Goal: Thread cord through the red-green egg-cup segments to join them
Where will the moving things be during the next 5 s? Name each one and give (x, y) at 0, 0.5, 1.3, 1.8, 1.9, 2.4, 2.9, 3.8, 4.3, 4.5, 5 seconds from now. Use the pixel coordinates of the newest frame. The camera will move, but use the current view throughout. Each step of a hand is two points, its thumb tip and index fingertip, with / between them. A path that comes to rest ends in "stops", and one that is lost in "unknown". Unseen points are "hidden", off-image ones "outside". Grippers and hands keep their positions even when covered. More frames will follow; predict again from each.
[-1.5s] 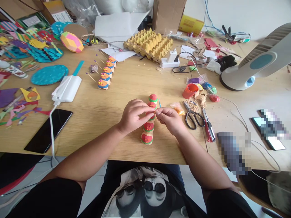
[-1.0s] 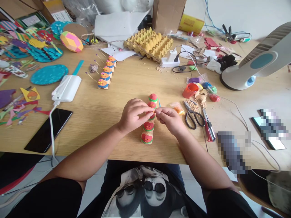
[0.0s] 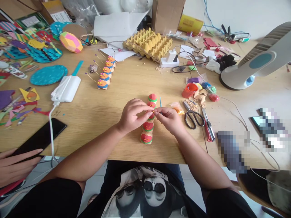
right hand: (153, 112)/(152, 115) (152, 113)/(151, 115) (154, 111)/(154, 114) (159, 108)/(163, 111) (162, 106)/(166, 112) (158, 108)/(160, 110) (166, 100)/(167, 114) (158, 107)/(160, 113) (159, 105)/(157, 112) (159, 106)/(158, 113) (153, 110)/(153, 118)

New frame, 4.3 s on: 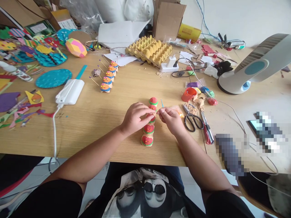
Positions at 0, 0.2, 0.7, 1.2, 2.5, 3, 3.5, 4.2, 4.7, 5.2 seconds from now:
thin blue needle tool: (162, 104) (162, 104) (158, 109) (160, 108) (160, 107) (161, 106) (163, 105) (163, 104) (159, 108) (160, 107)
right hand: (160, 108)/(158, 115) (160, 109)/(159, 116) (155, 113)/(154, 121) (155, 114)/(154, 117) (154, 115)/(154, 117) (158, 111)/(156, 118) (160, 109)/(156, 115) (158, 111)/(155, 113) (156, 113)/(152, 117) (158, 110)/(154, 117)

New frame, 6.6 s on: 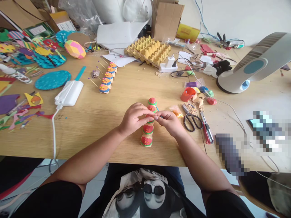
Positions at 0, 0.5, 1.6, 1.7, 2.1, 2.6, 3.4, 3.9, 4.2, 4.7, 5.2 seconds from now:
thin blue needle tool: (157, 108) (157, 109) (159, 107) (159, 108) (159, 108) (160, 107) (161, 107) (161, 105) (166, 103) stops
left hand: (154, 118)/(153, 115) (154, 117)/(153, 116) (152, 116)/(154, 115) (152, 115)/(154, 115) (152, 115)/(153, 115) (153, 115)/(153, 115) (151, 114)/(152, 116) (150, 112)/(150, 112) (146, 104)/(144, 104) (150, 100)/(147, 100) (151, 101)/(151, 101)
right hand: (153, 117)/(152, 119) (153, 117)/(151, 119) (153, 115)/(152, 118) (153, 115)/(152, 118) (153, 116)/(151, 117) (153, 115)/(153, 117) (153, 115)/(153, 118) (155, 112)/(154, 113) (160, 108)/(158, 110) stops

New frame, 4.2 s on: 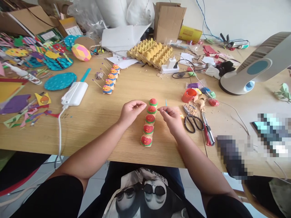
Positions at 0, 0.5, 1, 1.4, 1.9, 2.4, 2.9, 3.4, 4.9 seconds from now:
left hand: (146, 105)/(145, 105) (150, 101)/(148, 101) (152, 102)/(152, 102) (151, 101)/(152, 102) (151, 101)/(152, 101) (149, 100)/(153, 101) (146, 101)/(152, 101) (147, 101)/(153, 100) (151, 110)/(154, 110)
right hand: (160, 109)/(158, 111) (162, 108)/(160, 110) (162, 108)/(159, 110) (161, 109)/(159, 110) (161, 109)/(158, 110) (160, 109)/(158, 111) (160, 109)/(158, 111) (161, 109)/(158, 110) (165, 110)/(166, 113)

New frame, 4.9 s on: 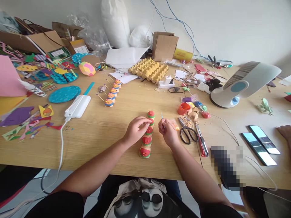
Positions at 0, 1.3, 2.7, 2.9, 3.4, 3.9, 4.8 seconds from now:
thin blue needle tool: (163, 119) (159, 123) (163, 131) (164, 139) (173, 126) (154, 122) (167, 127)
left hand: (149, 123)/(152, 123) (152, 128)/(152, 129) (148, 125)/(148, 125) (148, 125)/(149, 125) (151, 129)/(152, 129) (150, 129)/(152, 129) (146, 123)/(147, 123)
right hand: (162, 123)/(163, 126) (167, 118)/(154, 117) (158, 143)/(156, 142) (155, 152)/(154, 149) (160, 137)/(160, 137) (153, 127)/(154, 130) (160, 138)/(160, 135)

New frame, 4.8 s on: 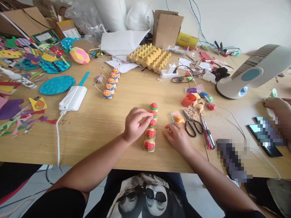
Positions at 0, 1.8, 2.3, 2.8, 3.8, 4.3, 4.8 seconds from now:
thin blue needle tool: (172, 120) (210, 96) (175, 103) (168, 103) stops
left hand: (151, 116)/(152, 116) (143, 106)/(142, 105) (145, 106)/(145, 104) (150, 108)/(151, 109) stops
right hand: (165, 132)/(164, 129) (200, 102)/(195, 100) (172, 99)/(168, 100) (164, 101)/(161, 105) stops

